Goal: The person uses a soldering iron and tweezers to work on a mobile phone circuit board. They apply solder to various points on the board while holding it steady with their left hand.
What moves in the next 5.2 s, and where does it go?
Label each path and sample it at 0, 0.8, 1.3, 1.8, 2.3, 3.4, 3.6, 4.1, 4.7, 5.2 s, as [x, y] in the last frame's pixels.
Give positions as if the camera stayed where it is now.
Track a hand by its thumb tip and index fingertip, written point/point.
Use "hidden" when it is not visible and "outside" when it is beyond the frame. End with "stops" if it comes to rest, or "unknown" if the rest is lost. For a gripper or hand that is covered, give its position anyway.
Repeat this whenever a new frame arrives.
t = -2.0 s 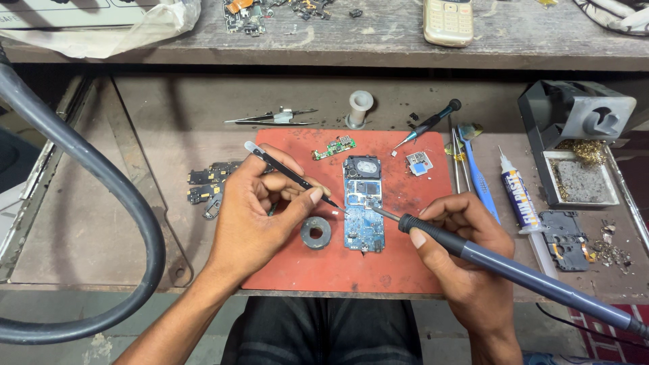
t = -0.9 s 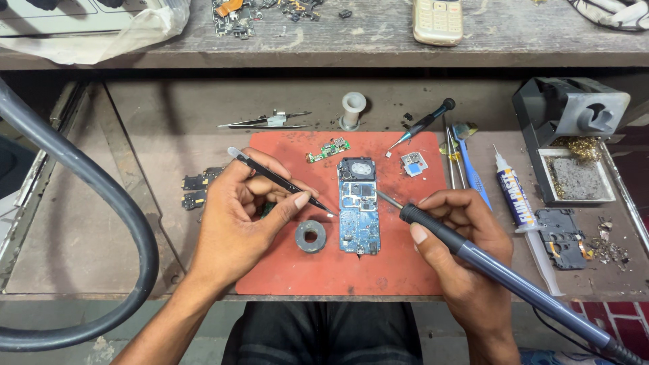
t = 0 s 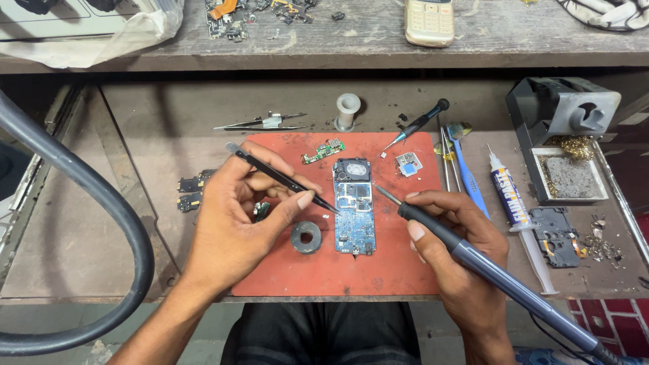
black metal tweezers: [283, 178] [285, 179] [298, 181] [308, 196] [295, 186] [303, 194] [307, 197] [304, 195] stops
blue-grey soldering iron: [492, 274] [489, 270] [489, 270] [491, 269] [469, 270] [498, 266] [497, 266] [508, 266] [494, 282] [491, 285]
left hand: [302, 199]/[285, 175] [305, 194]/[290, 176] [319, 198]/[306, 179] [323, 215]/[314, 199] [316, 207]/[305, 186] [319, 212]/[304, 193] [320, 211]/[306, 195] [320, 209]/[305, 196] [317, 203]/[300, 190] [318, 203]/[301, 191]
right hand: [413, 227]/[414, 204] [410, 226]/[411, 203] [412, 226]/[410, 196] [418, 219]/[406, 193] [391, 232]/[395, 213] [436, 212]/[416, 202] [436, 212]/[417, 203] [441, 215]/[424, 197] [406, 240]/[411, 232] [399, 245]/[408, 236]

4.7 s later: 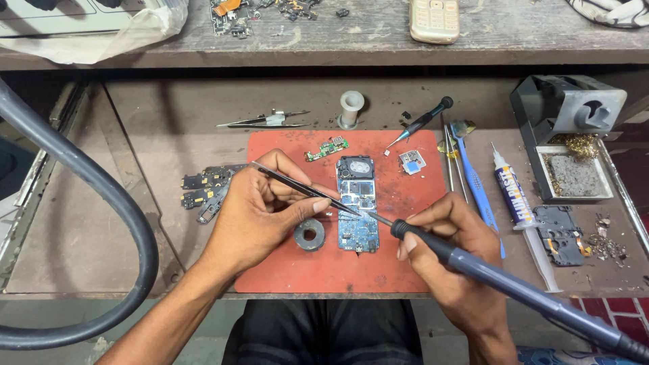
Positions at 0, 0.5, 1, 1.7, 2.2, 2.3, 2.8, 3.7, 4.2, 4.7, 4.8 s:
black metal tweezers: [306, 190] [307, 190] [308, 190] [307, 192] [306, 190] [306, 190] [304, 189] [311, 196] [321, 218] [318, 234] [318, 241]
left hand: [320, 201]/[303, 188] [322, 201]/[305, 189] [322, 201]/[305, 190] [323, 203]/[306, 191] [321, 202]/[304, 189] [321, 201]/[304, 189] [320, 202]/[304, 188] [328, 209]/[313, 198] [335, 225]/[326, 222] [328, 236]/[331, 229] [325, 244]/[332, 234]
right hand: [410, 239]/[415, 231] [403, 243]/[412, 234] [403, 243]/[410, 235] [407, 242]/[412, 231] [410, 244]/[413, 232] [412, 243]/[415, 233] [422, 238]/[423, 226] [426, 234]/[428, 222] stops

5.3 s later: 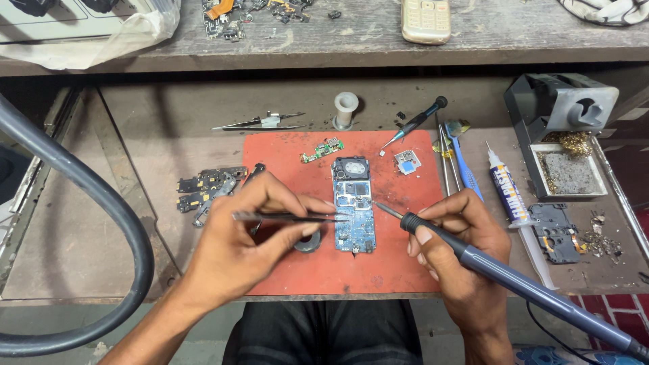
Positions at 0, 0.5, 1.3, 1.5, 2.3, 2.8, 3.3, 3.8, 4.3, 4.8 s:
black metal tweezers: [291, 218] [276, 189] [300, 193] [299, 193] [307, 198] [308, 204] [304, 212] stops
left hand: [308, 226]/[296, 218] [299, 199]/[296, 194] [312, 195]/[311, 193] [314, 195]/[314, 195] [324, 200]/[315, 203] [332, 210]/[317, 213] [329, 225]/[323, 223] stops
right hand: [424, 231]/[425, 221] [425, 230]/[427, 220] [426, 230]/[428, 219] [426, 230]/[428, 219] [427, 230]/[427, 220] [427, 230]/[427, 220] [427, 230]/[427, 221] [428, 233]/[427, 230] [433, 237]/[429, 236] [435, 236]/[431, 236]

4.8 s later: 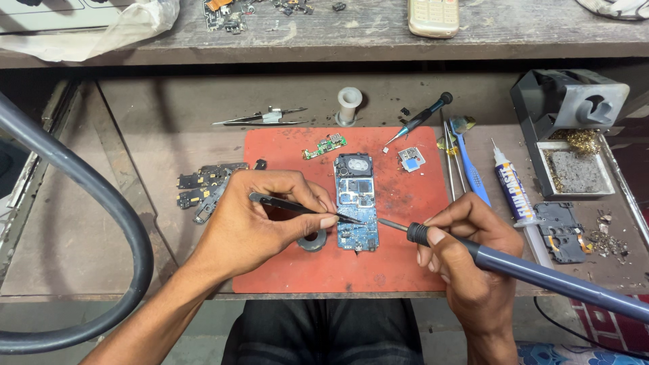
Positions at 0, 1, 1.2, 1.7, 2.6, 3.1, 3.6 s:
black metal tweezers: [306, 210] [289, 191] [295, 188] [304, 193] [269, 177] [271, 178] [282, 182]
blue-grey soldering iron: [519, 269] [519, 270] [520, 270] [522, 274] [430, 260] [423, 261] [434, 260]
left hand: [330, 222]/[324, 220] [316, 193]/[314, 192] [313, 188]/[311, 189] [324, 198]/[324, 194] [291, 166]/[285, 176] [296, 171]/[295, 174] [312, 186]/[320, 175]
right hand: [439, 234]/[435, 233] [440, 234]/[436, 235] [441, 233]/[436, 233] [442, 227]/[432, 213] [360, 232]/[387, 210] [370, 224]/[384, 204] [375, 223]/[386, 206]

